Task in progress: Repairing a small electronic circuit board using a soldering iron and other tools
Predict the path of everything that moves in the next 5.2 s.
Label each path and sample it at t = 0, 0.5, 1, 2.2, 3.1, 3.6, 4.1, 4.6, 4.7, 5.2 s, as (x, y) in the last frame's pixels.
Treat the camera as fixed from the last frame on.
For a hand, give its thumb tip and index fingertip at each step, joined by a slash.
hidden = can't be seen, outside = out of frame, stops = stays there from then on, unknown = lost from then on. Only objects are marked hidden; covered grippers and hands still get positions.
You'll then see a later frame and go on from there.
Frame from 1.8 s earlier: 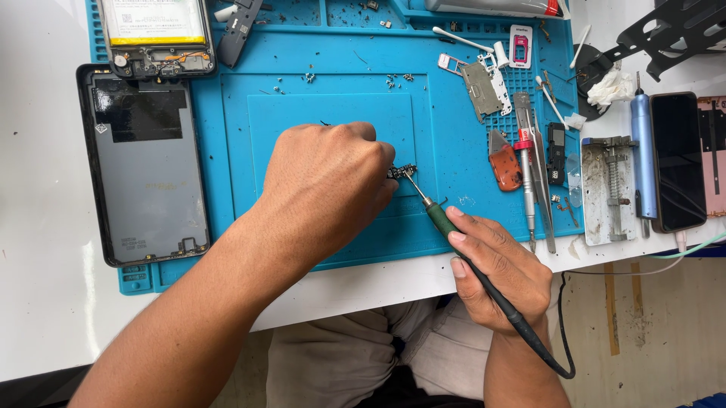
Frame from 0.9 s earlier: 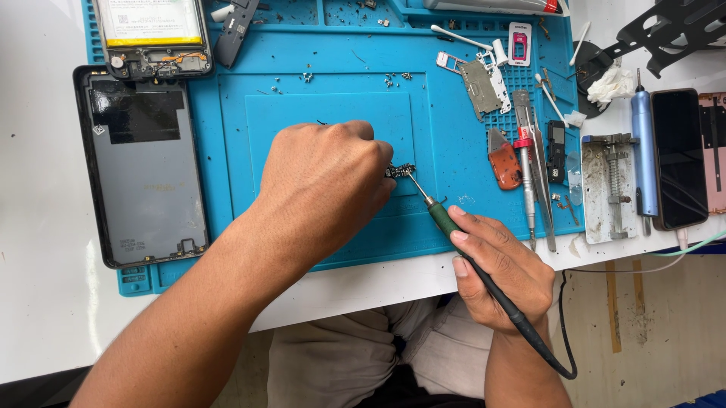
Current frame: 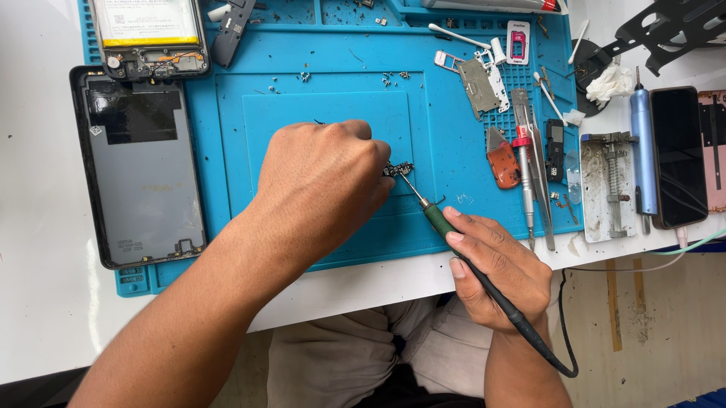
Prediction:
small black circuit board: (396, 170) (395, 169) (396, 168) (397, 167) (413, 166) stops
left hand: (377, 170)/(354, 183) (376, 170)/(355, 181) (384, 174)/(358, 181) (387, 175)/(357, 176) (402, 176)/(388, 161) stops
right hand: (457, 260)/(456, 234) (460, 258)/(459, 234) (461, 258)/(460, 234) (459, 259)/(456, 240) (467, 261)/(463, 246) (463, 261)/(461, 249) (460, 263)/(457, 248) (461, 262)/(457, 249) (460, 263)/(456, 248) (462, 260)/(461, 243)

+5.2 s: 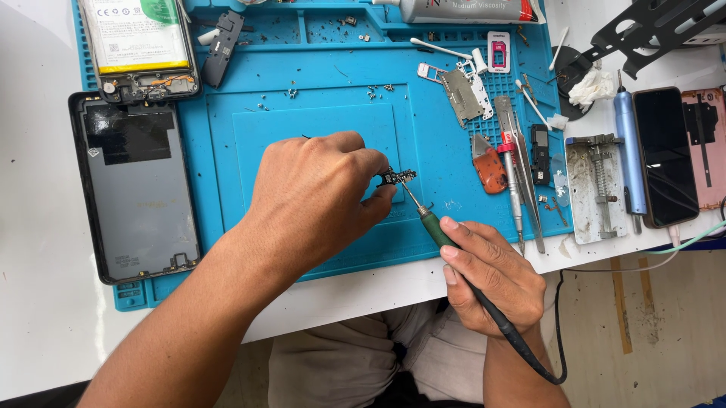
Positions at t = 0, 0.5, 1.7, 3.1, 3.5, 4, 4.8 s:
green-handled soldering iron: (439, 233) (438, 233) (440, 232) outside outside outside outside
small black circuit board: (397, 177) (396, 178) (397, 179) (413, 184) (418, 191) (438, 222) hidden
crumpled white tissue: (592, 87) (592, 87) (592, 87) (592, 87) (592, 87) (592, 87) (565, 127)
left hand: (386, 185)/(375, 173) (387, 186)/(374, 178) (387, 186)/(374, 176) (388, 191)/(380, 171) (392, 192)/(382, 179) (423, 221)/(397, 188) (583, 89)/(573, 121)
right hand: (450, 265)/(448, 249) (449, 266)/(448, 250) (452, 267)/(450, 248) outside outside outside outside

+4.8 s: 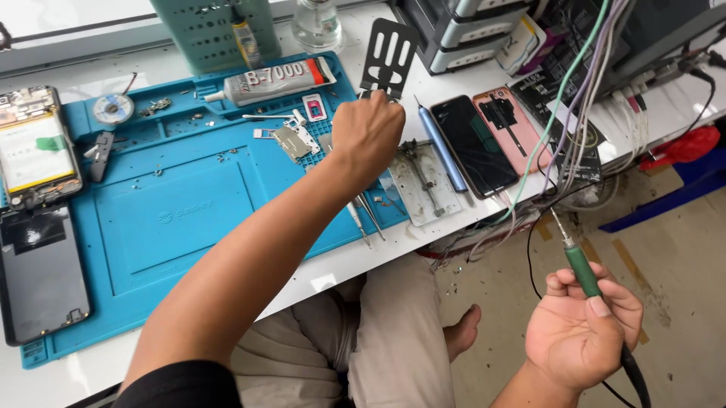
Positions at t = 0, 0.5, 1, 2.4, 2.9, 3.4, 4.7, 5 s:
green-handled soldering iron: (585, 277) (459, 229) (354, 216) (333, 235) stops
crumpled white tissue: (347, 143) (303, 171) (261, 173) (273, 185) (276, 187) (250, 172) (275, 193) (282, 191)
left hand: (376, 115)/(377, 137) (302, 176)/(293, 178) (250, 176)/(269, 159) (271, 195)/(284, 177) (277, 199)/(281, 185) (247, 170)/(257, 171) (244, 186)/(273, 181) (265, 197)/(278, 183)
right hand: (593, 306)/(602, 291) (469, 255)/(477, 240) (365, 239)/(367, 222) (345, 256)/(347, 243) stops

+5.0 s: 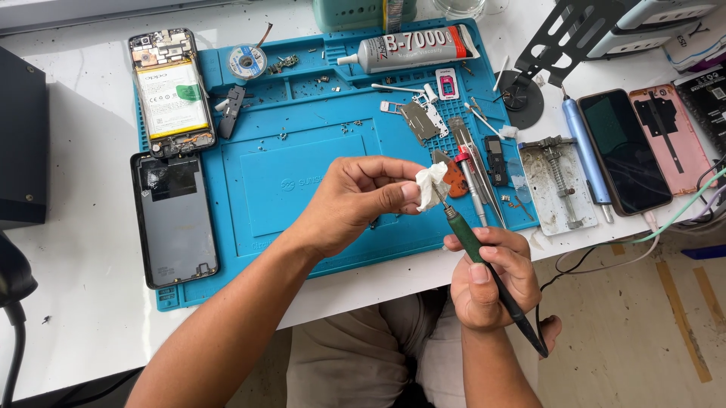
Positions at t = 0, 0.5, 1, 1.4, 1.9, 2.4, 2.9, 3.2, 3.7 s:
green-handled soldering iron: (468, 241) (463, 243) (474, 244) (467, 233) (459, 232) (453, 230) (444, 236) (467, 237) (518, 252)
crumpled white tissue: (431, 185) (425, 189) (405, 168) (410, 170) (411, 170) (417, 176) (406, 175) (398, 167) (407, 176)
left hand: (416, 191)/(426, 175) (424, 188)/(425, 186) (399, 163)/(403, 161) (402, 169)/(407, 158) (403, 168)/(410, 156) (407, 176)/(416, 160) (405, 173)/(409, 164) (393, 164)/(401, 152) (399, 174)/(412, 164)
right hand: (480, 268)/(485, 254) (476, 270)/(481, 256) (486, 269)/(491, 257) (462, 259)/(474, 259) (455, 257)/(464, 259) (450, 257)/(460, 258) (443, 261)/(448, 265) (465, 264)/(477, 258) (538, 278)/(542, 264)

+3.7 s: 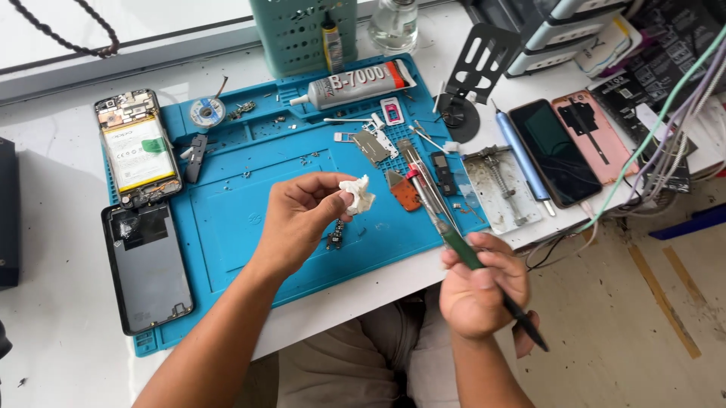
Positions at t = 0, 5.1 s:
crumpled white tissue: (357, 195) (430, 110)
left hand: (350, 194)/(361, 184) (254, 330)/(264, 315)

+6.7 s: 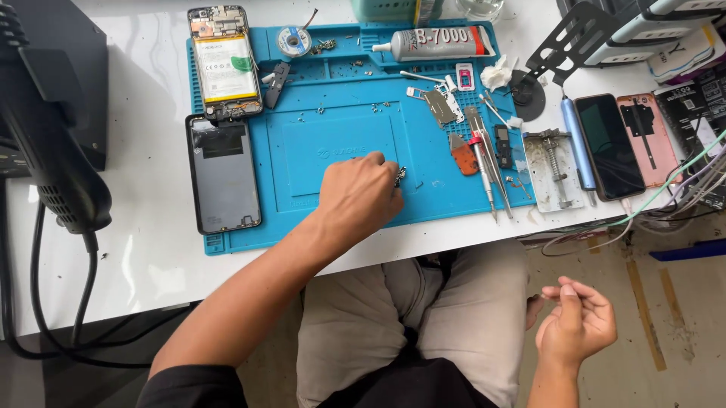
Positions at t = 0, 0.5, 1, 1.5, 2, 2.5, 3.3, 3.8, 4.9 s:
small black circuit board: (400, 176) (417, 184) (399, 166) (403, 174) (407, 177) (406, 188) (415, 182) (417, 181) (412, 179)
left hand: (388, 189)/(378, 192) (406, 199)/(407, 179) (380, 171)/(374, 172) (397, 189)/(397, 176) (407, 185)/(406, 177) (413, 200)/(403, 189) (411, 186)/(417, 171) (413, 187)/(421, 176) (397, 176)/(403, 169)
right hand: (568, 287)/(573, 287) (478, 258)/(485, 250) (424, 185)/(438, 161) (415, 182)/(418, 159) (420, 187)/(425, 164) (419, 193)/(422, 178) (432, 192)/(433, 181) (436, 187)/(434, 179) (421, 181)/(429, 180)

